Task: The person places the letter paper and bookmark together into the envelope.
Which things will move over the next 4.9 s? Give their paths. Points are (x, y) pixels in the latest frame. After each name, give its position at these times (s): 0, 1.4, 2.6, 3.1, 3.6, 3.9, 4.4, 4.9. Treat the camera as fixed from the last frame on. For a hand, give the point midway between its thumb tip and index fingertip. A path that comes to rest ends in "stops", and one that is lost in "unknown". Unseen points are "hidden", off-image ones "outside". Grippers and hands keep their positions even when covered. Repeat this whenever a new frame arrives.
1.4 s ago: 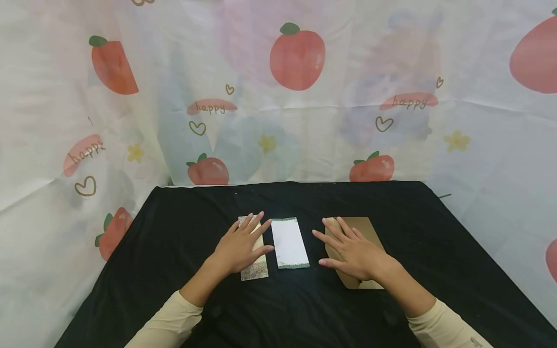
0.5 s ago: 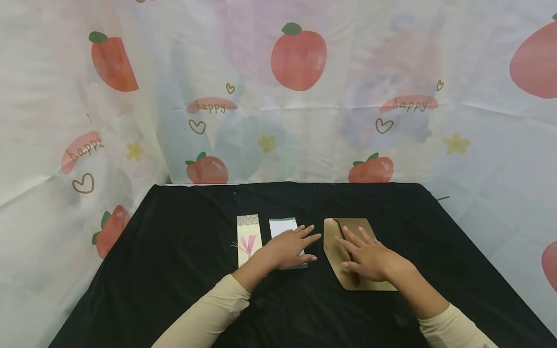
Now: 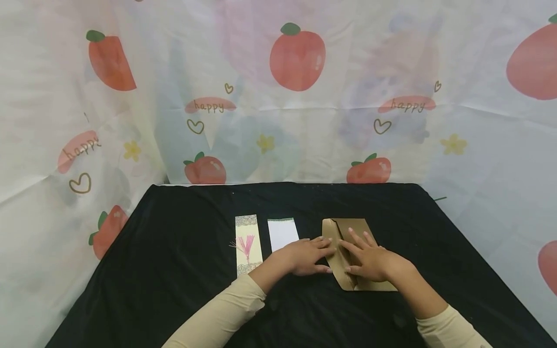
brown envelope: (355, 253) (355, 252) (348, 247) (344, 244) stops

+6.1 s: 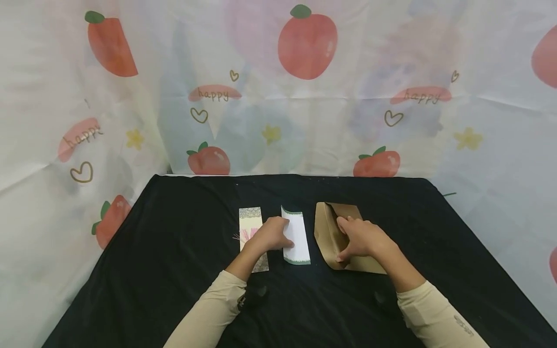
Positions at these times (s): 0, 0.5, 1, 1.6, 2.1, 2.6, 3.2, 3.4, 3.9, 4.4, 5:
white folded letter paper: (295, 237) (295, 238) (296, 238) (297, 228) (299, 225) (307, 227) (315, 230) (318, 229) (320, 230) (325, 229) (329, 230)
left hand: (300, 235) (301, 232) (300, 231) (302, 223) (304, 221) (311, 224) (317, 226) (318, 226) (321, 227) (325, 225) (330, 226)

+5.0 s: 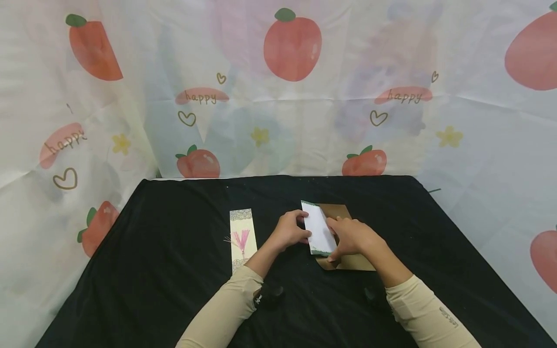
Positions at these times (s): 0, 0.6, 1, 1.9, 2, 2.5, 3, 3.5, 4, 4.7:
white folded letter paper: (319, 229) (322, 231) (323, 231) (327, 233) (327, 234) stops
left hand: (320, 225) (325, 225) (324, 223) (331, 221) (331, 222) (331, 222) (328, 222) (321, 222) (309, 224) (275, 221)

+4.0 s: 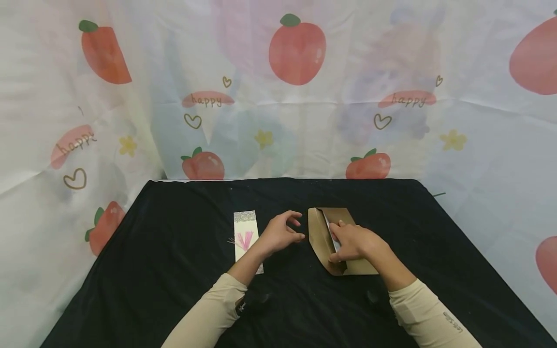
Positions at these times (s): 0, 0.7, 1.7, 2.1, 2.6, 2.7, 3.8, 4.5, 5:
cream bookmark with pink tassel: (248, 243) (248, 243) (248, 243) (249, 243) (249, 241) (249, 240) (249, 239) (253, 236) (264, 237)
left hand: (312, 226) (278, 222) (256, 228) (256, 229) (258, 229) (260, 228) (264, 225) (266, 222) (275, 222)

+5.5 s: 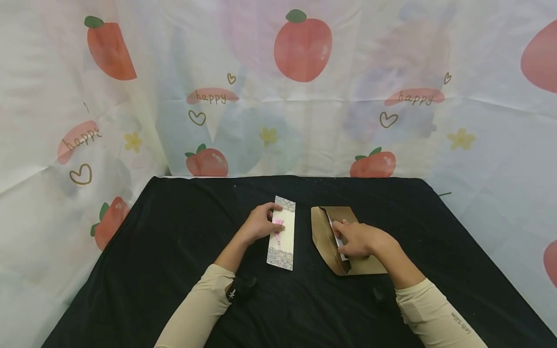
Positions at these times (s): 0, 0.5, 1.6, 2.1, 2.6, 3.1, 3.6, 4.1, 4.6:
cream bookmark with pink tassel: (282, 233) (293, 236) (314, 241) (321, 241) (324, 240) (327, 240) (329, 241) stops
left hand: (292, 218) (302, 220) (320, 224) (323, 225) (326, 226) (329, 226) (329, 221) (332, 220) (334, 221)

